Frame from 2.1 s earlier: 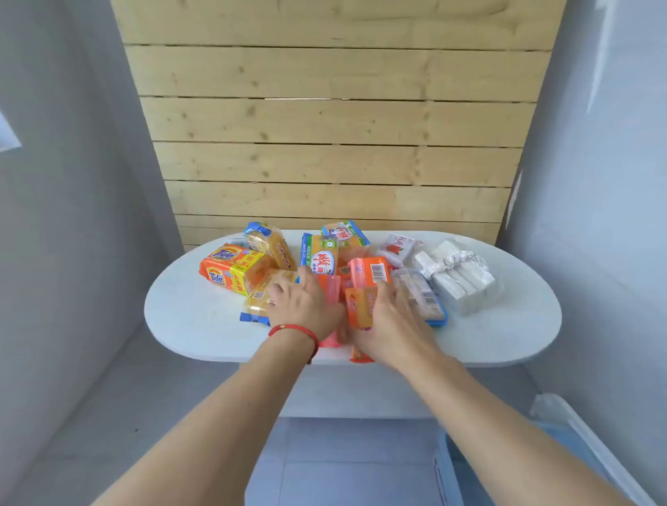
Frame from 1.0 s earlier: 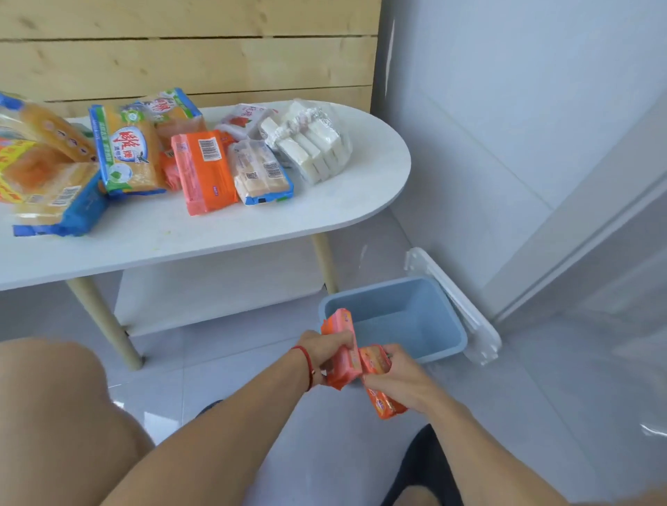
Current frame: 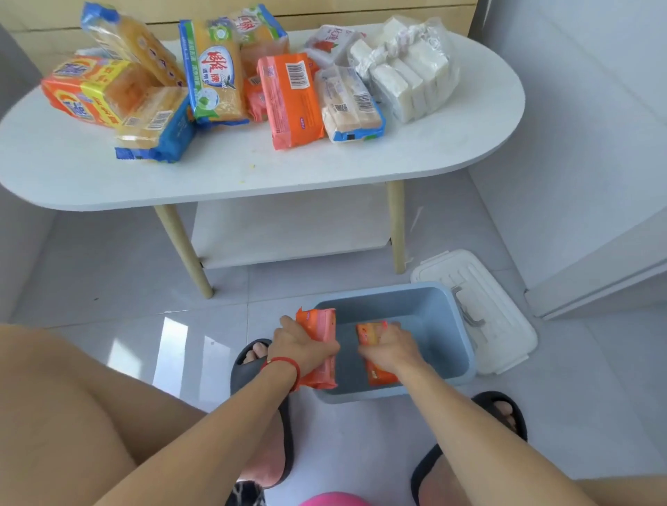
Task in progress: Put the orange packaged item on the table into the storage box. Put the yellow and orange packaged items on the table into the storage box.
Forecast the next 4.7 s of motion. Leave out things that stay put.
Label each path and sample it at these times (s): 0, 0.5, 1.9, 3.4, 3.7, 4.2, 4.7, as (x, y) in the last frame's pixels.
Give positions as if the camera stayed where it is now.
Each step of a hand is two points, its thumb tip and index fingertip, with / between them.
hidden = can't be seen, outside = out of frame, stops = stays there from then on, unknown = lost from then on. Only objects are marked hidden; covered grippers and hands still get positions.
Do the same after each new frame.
slim orange soap pack: (377, 353) (339, 365) (340, 370) (340, 370) (340, 370) (340, 370) hidden
orange and pink soap pack: (318, 347) (305, 347) (371, 362) (369, 369) stops
orange and pink soap pack: (291, 99) (291, 99) (291, 99) (312, 173) (402, 311) (400, 354) (393, 360)
yellow soap pack with green label: (214, 71) (214, 71) (214, 71) (254, 182) (320, 314) (326, 351) (351, 345)
left hand: (334, 343)/(299, 331) (323, 336)/(291, 334) (316, 343)/(304, 328) (277, 170)/(229, 122) (334, 318)/(301, 255) (345, 346)/(305, 308) (370, 345)/(329, 302)
right hand: (359, 349)/(376, 341) (353, 360)/(357, 348) (385, 357)/(382, 355) (298, 218)/(334, 158) (413, 340)/(415, 325) (392, 376)/(414, 346) (349, 323)/(353, 333)

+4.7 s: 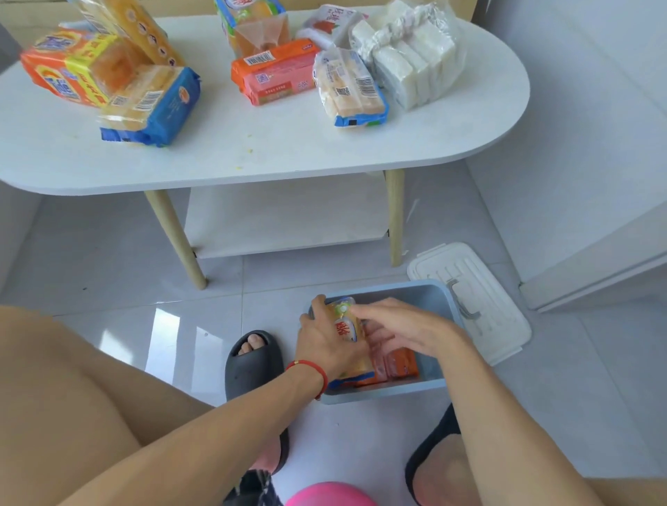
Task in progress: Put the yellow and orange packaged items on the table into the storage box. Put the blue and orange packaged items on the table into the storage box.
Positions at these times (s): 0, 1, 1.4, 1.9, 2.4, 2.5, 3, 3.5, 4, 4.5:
yellow soap pack with green label: (348, 336) (340, 356) (333, 355) stops
yellow and blue soap pack: (150, 104) (150, 104) (150, 104) (179, 99) (214, 138) (214, 134) (344, 311) (372, 342) (370, 347) (370, 349)
orange and pink soap pack: (275, 70) (275, 70) (275, 70) (263, 71) (261, 122) (268, 125) (412, 283) (408, 339) (405, 345) (398, 349)
left hand: (368, 337)/(326, 293) (318, 330)/(300, 323) (187, 113)/(193, 103) (182, 120)/(152, 79) (237, 142)/(168, 101) (232, 133)/(175, 104) (362, 323)/(321, 266) (394, 349)/(353, 321) (367, 356)/(349, 316) (366, 364)/(362, 322)
right hand: (347, 314)/(350, 324) (336, 338)/(339, 337) (276, 129)/(256, 129) (252, 115)/(254, 87) (239, 137)/(279, 96) (247, 132)/(274, 92) (411, 291)/(389, 251) (392, 343)/(414, 311) (393, 351)/(399, 320) (373, 376)/(377, 320)

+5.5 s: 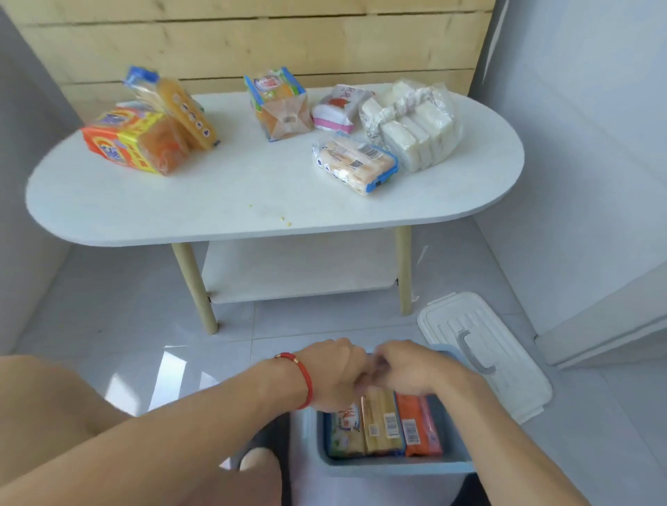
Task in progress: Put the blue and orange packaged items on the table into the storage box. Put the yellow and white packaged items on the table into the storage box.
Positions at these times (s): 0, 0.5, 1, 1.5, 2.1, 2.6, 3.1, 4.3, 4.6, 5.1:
yellow and blue soap pack: (173, 105) (173, 105) (172, 107) (254, 173) (257, 175) (276, 183) (323, 379) (332, 414) stops
white and pink soap pack: (341, 108) (341, 108) (341, 108) (341, 108) (323, 122) (320, 98) (404, 340) (353, 375) (345, 380) (350, 378)
left hand: (346, 378)/(356, 389) (237, 169)/(247, 154) (170, 169)/(153, 143) (255, 154)/(199, 101) (253, 172)/(217, 143) (270, 191)/(240, 163) (322, 405)/(325, 359) (332, 441)/(324, 390) stops
right hand: (364, 376)/(374, 378) (305, 160)/(299, 147) (158, 117)/(161, 63) (225, 94)/(256, 138) (308, 124)/(342, 112) (314, 92)/(327, 106) (418, 355)/(387, 331) (395, 434)/(365, 392) (382, 429)/(356, 398) (373, 401)/(346, 376)

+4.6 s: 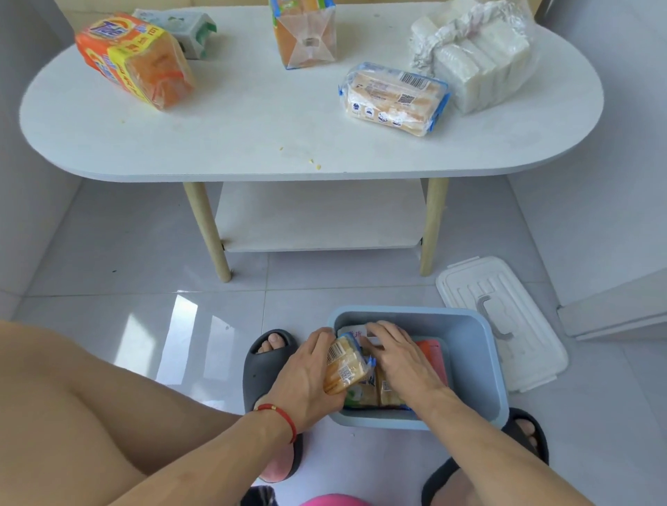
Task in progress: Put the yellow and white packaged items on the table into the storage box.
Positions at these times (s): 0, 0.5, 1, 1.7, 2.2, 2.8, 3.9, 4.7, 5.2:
orange and pink soap pack: (432, 362) (432, 362) (432, 362) (432, 362) (432, 362) (431, 361) (429, 389) stops
yellow and blue soap pack: (345, 363) (344, 363) (343, 363) (341, 362) (340, 362) (339, 362) (398, 362) (423, 344) (419, 337)
white and pink soap pack: (360, 334) (365, 332) (375, 333) (381, 334) (374, 335) (367, 336) stops
left hand: (347, 389)/(339, 339) (348, 391)/(340, 341) (347, 389)/(340, 335) (348, 388)/(337, 330) (346, 387)/(336, 328) (348, 389)/(335, 332) (398, 391)/(395, 340) (337, 355)/(335, 312) (344, 366)/(333, 308)
right hand: (393, 381)/(368, 351) (386, 355)/(360, 330) (382, 353)/(350, 319) (389, 371)/(375, 324) (389, 361)/(378, 329) (406, 368)/(413, 350) (402, 333)/(394, 344) (421, 366)/(439, 336) (435, 362)/(426, 322)

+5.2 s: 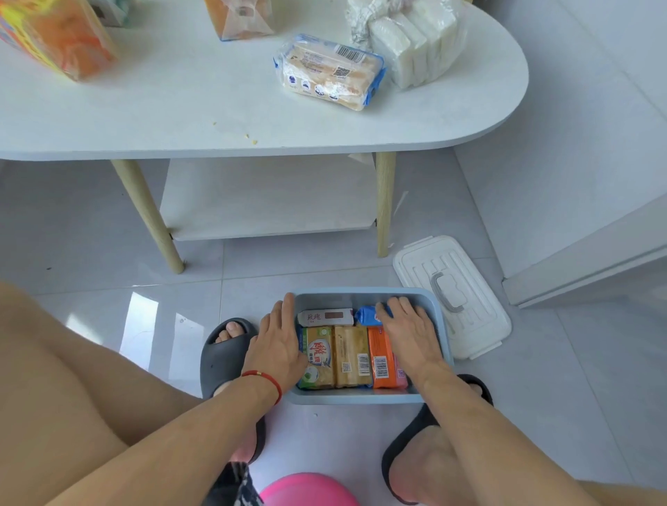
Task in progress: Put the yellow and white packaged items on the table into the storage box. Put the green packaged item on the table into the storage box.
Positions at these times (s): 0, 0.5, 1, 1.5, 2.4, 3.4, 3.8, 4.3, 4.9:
pale green soap pack: (112, 10) (112, 10) (112, 10) (112, 10) (112, 10) (141, 36) (244, 110) (392, 301) (412, 339)
orange Tide soap multipack: (57, 35) (57, 35) (57, 35) (57, 35) (57, 35) (72, 37) (148, 55) (135, 56) (135, 56)
left hand: (301, 348)/(288, 292) (300, 350)/(288, 293) (302, 353)/(289, 293) (304, 356)/(290, 292) (132, 30)/(136, 12) (49, 25)/(51, 16) (122, 67)/(135, 20) (372, 283)/(381, 265) (330, 319)/(345, 306)
right hand: (391, 337)/(381, 300) (389, 346)/(376, 306) (393, 362)/(372, 316) (384, 364)/(367, 316) (227, 60)/(198, 51) (134, 73)/(134, 48) (237, 134)/(246, 82) (389, 301)/(397, 300) (411, 351)/(415, 353)

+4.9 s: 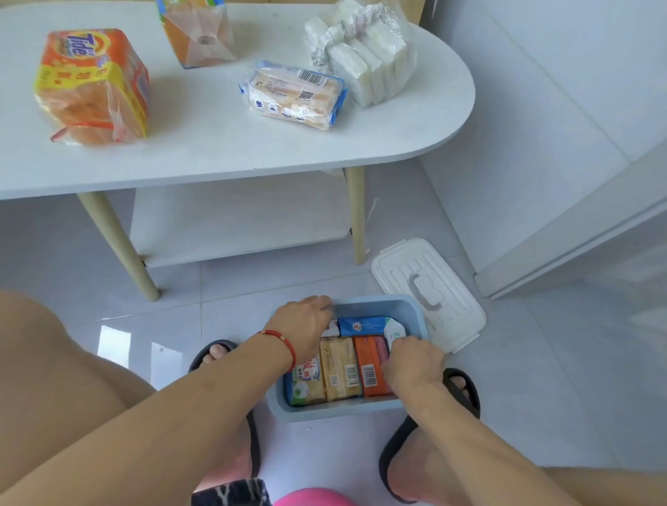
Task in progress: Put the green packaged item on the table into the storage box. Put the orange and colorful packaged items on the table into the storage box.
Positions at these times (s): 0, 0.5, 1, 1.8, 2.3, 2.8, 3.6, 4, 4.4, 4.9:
pale green soap pack: (396, 339) (393, 350) stops
orange Tide soap multipack: (92, 86) (92, 86) (92, 86) (92, 86) (99, 59) (154, 84) (113, 198) (285, 347) (307, 359) (299, 368)
colorful blue-edged soap multipack: (196, 31) (196, 31) (196, 31) (196, 31) (196, 31) (196, 17) (167, 107) (313, 250) (366, 340) (341, 365)
left hand: (315, 329)/(329, 315) (317, 330)/(337, 307) (310, 333)/(334, 313) (265, 187)/(283, 183) (134, 83)/(85, 47) (161, 47)/(94, 17) (141, 161)/(85, 99) (304, 336)/(290, 324) (334, 341)/(304, 311) (294, 351)/(298, 329)
right hand: (396, 351)/(400, 352) (404, 361)/(397, 348) (392, 376)/(388, 366) (324, 196)/(301, 193) (299, 83)/(290, 69) (216, 38)/outside (144, 119)/(151, 53) (323, 284)/(325, 254) (354, 358)/(374, 349) (351, 364)/(355, 337)

